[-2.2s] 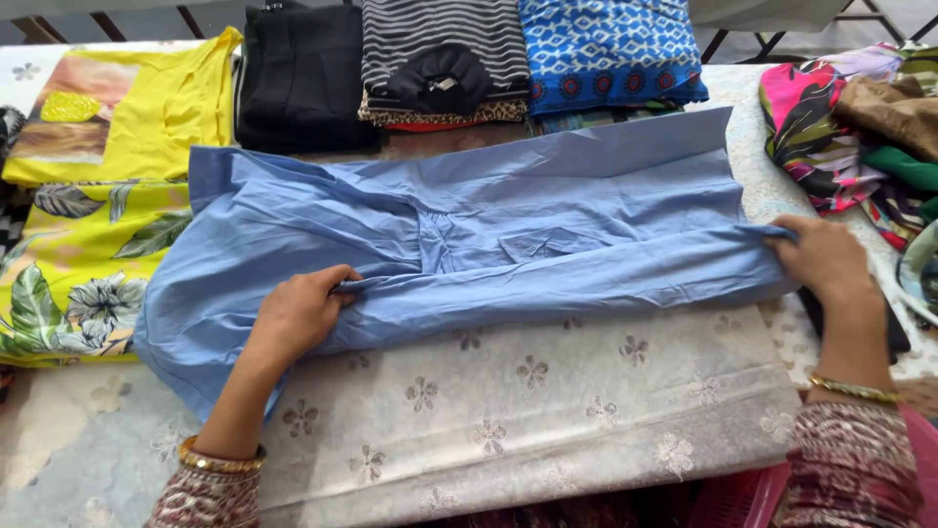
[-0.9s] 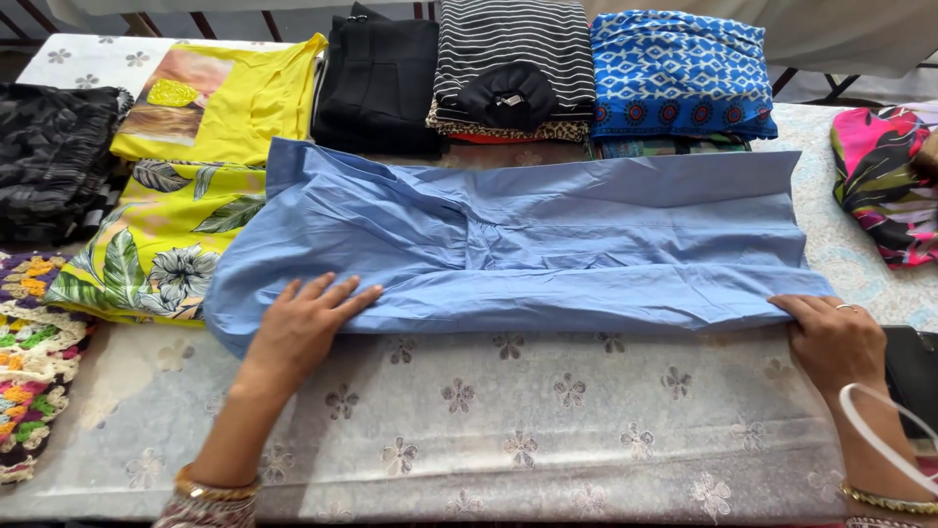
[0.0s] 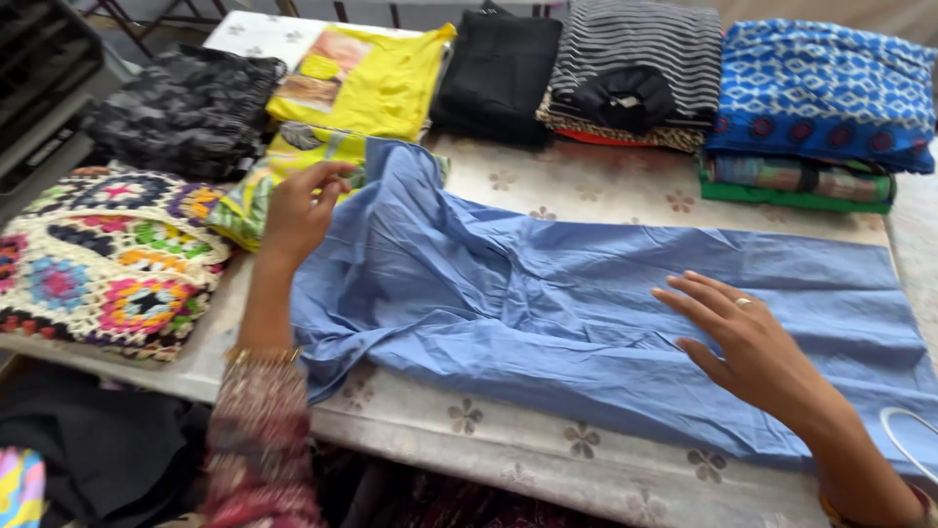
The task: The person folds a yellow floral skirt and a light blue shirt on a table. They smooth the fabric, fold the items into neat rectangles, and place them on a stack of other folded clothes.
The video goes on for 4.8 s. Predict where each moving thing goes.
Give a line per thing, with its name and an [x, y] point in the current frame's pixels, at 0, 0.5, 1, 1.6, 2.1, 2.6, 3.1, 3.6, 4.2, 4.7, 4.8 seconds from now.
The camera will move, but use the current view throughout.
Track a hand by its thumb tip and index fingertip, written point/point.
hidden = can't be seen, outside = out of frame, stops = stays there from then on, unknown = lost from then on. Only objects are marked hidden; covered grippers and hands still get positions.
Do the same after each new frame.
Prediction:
light blue shirt dress: [542, 311] [546, 310] [542, 329] [526, 331] [518, 325] [536, 315] [539, 306] [533, 294] [545, 307] [539, 330] [539, 330]
left hand: [345, 188]/[353, 173] [346, 161]/[347, 155] [319, 171]/[332, 169] [262, 231]/[265, 233] [434, 289]/[476, 239] [492, 235]/[499, 227] [510, 208]/[506, 204] [545, 311]/[552, 291] [514, 401]/[516, 382] [505, 481]/[524, 494] [538, 470]/[551, 469]
right hand: [678, 345]/[660, 292] [777, 269]/[749, 219] [858, 296]/[854, 280] [911, 377]/[896, 364] [908, 380]/[890, 350] [883, 302]/[895, 298] [918, 257]/outside [880, 348]/[890, 319] outside [885, 506]/[876, 470] [817, 475]/[813, 427]

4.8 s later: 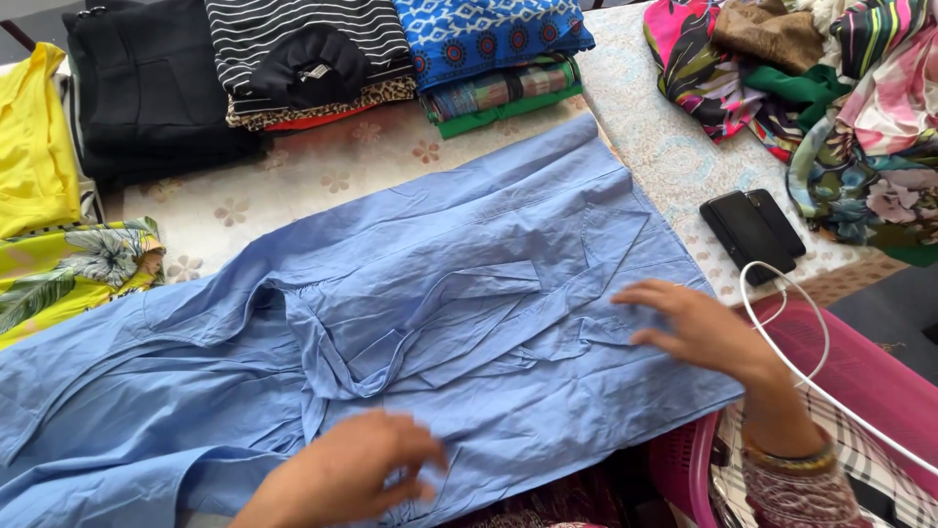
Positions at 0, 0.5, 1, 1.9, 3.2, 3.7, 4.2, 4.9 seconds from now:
light blue shirt dress: [359, 359] [361, 356] [356, 342] [369, 328] [360, 352] [371, 361] [363, 362] [362, 316]
left hand: [420, 499]/[434, 486] [447, 409]/[468, 352] [415, 421]/[431, 331] [210, 205]/[208, 214] [263, 328]/[277, 319] [258, 338]/[271, 327] [386, 527]/[405, 466] [331, 322]/[333, 289]
right hand: [632, 340]/[615, 303] [633, 293]/[623, 288] [644, 216]/[624, 186] [609, 106]/[610, 102] [673, 196]/[650, 189] [638, 219]/[632, 226] [613, 456]/[557, 420] [675, 225]/[674, 209]

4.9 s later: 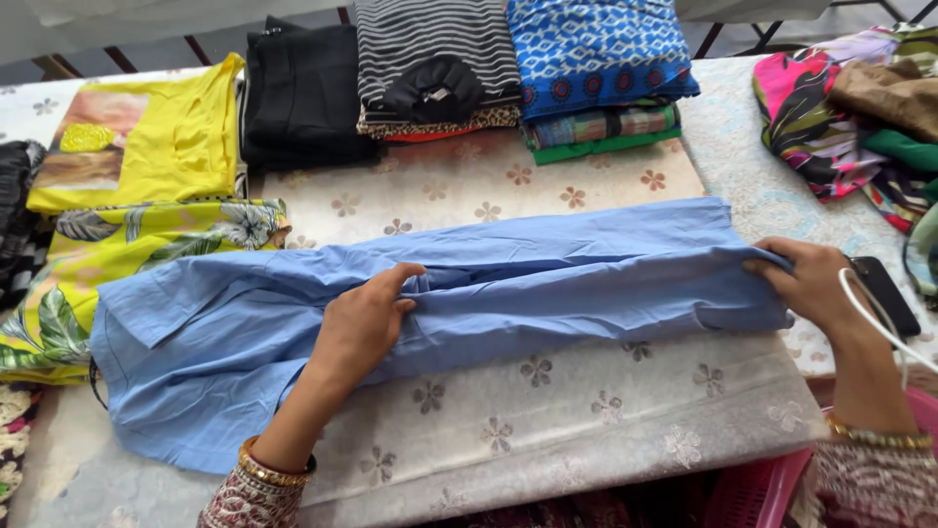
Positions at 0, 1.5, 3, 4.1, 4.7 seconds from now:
light blue shirt dress: [432, 305] [416, 305] [392, 304] [559, 270] [568, 270]
left hand: [411, 302]/[417, 273] [571, 323]/[583, 277] [485, 308]/[454, 237] [354, 262]/[366, 251] [361, 243]/[346, 214]
right hand: [751, 268]/[752, 252] [705, 254]/[715, 244] [568, 268]/[584, 210] [595, 248]/[571, 220] [564, 223]/[556, 201]

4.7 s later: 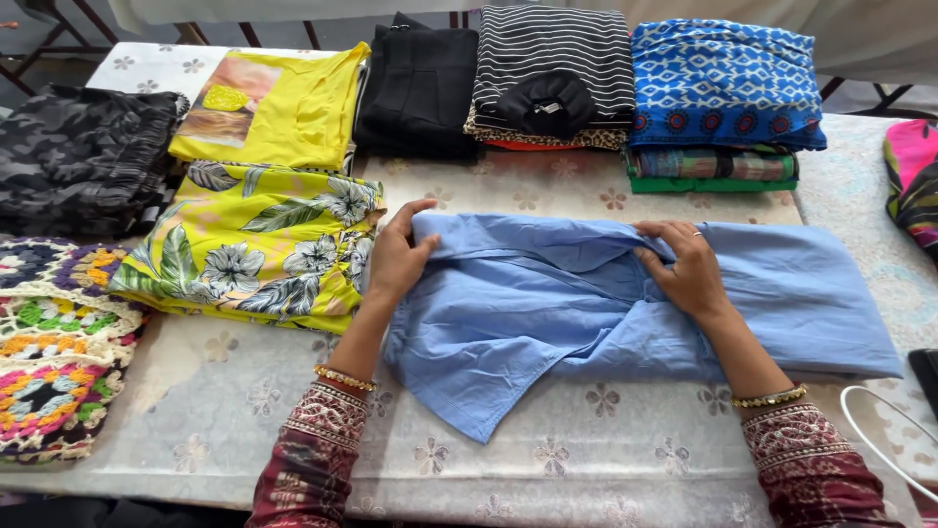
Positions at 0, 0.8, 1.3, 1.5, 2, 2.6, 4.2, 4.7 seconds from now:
light blue shirt dress: [638, 301] [629, 298] [631, 295] [628, 291] [625, 289] [625, 289] [654, 296] [672, 294]
left hand: [438, 236]/[428, 205] [414, 234]/[407, 192] [413, 236]/[415, 199] [430, 245]/[435, 216] [480, 345]/[519, 298] [424, 315]/[428, 280] [399, 325]/[453, 285] [587, 269]/[618, 238]
right hand: [644, 252]/[639, 228] [671, 236]/[672, 228] [665, 241]/[669, 233] [663, 248]/[653, 242] [645, 267]/[633, 262] [602, 293]/[607, 286] outside [768, 252]/[769, 238]

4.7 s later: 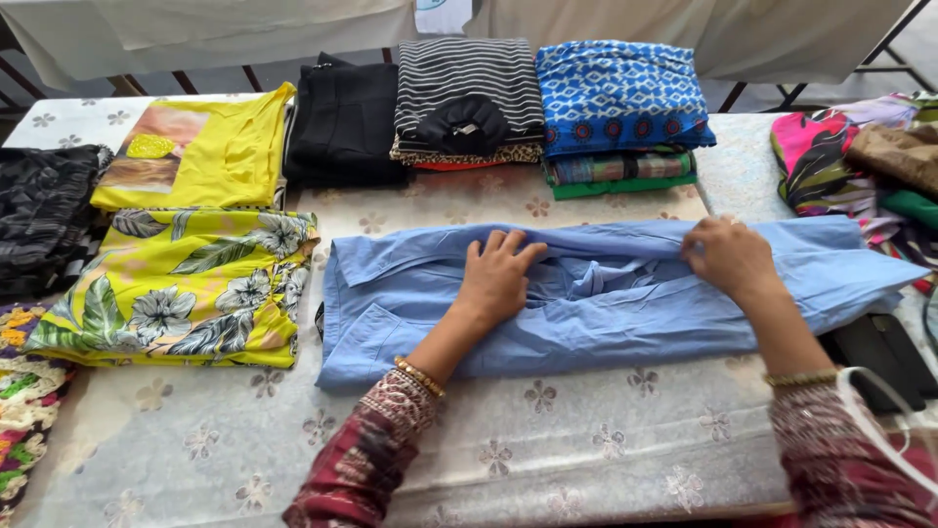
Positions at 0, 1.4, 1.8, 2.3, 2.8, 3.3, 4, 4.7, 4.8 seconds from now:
light blue shirt dress: [601, 298] [601, 287] [596, 288] [592, 284] [591, 284] [582, 289] [589, 285] stops
left hand: [518, 283]/[542, 250] [447, 238]/[437, 223] [456, 216]/[452, 216] [444, 205]/[442, 202] [442, 208]/[445, 207] [442, 222]/[444, 211] [458, 250]/[466, 219] [553, 281]/[567, 263] [566, 288]/[571, 262]
right hand: [684, 250]/[684, 237] [555, 278]/[554, 263] [556, 281]/[551, 255] [623, 223]/[610, 199] [691, 165]/[683, 162] [655, 319]/[634, 288] [643, 201]/[644, 195] [618, 228]/[623, 216] [602, 274]/[609, 259]

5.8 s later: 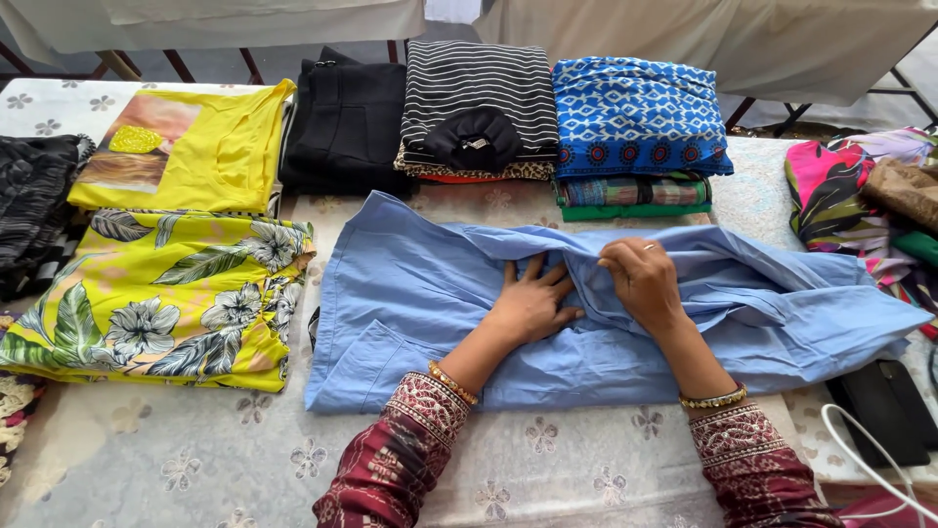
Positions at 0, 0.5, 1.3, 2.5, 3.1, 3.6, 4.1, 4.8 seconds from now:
light blue shirt dress: [601, 317] [597, 321] [580, 318] [616, 322] [607, 325] [575, 333] [567, 323] [599, 321]
left hand: [581, 315]/[575, 278] [500, 249]/[513, 248] [481, 249]/[487, 245] [417, 271]/[426, 244] [353, 280]/[362, 279] [368, 325]/[362, 317] [383, 314]/[358, 314] [375, 336]/[421, 313]
right hand: [599, 260]/[606, 258] [604, 281]/[602, 278] [816, 268]/[809, 255] [621, 306]/[608, 272] [625, 306]/[609, 275] [741, 260]/[749, 269] [811, 303]/[867, 282] [877, 263]/[922, 255]

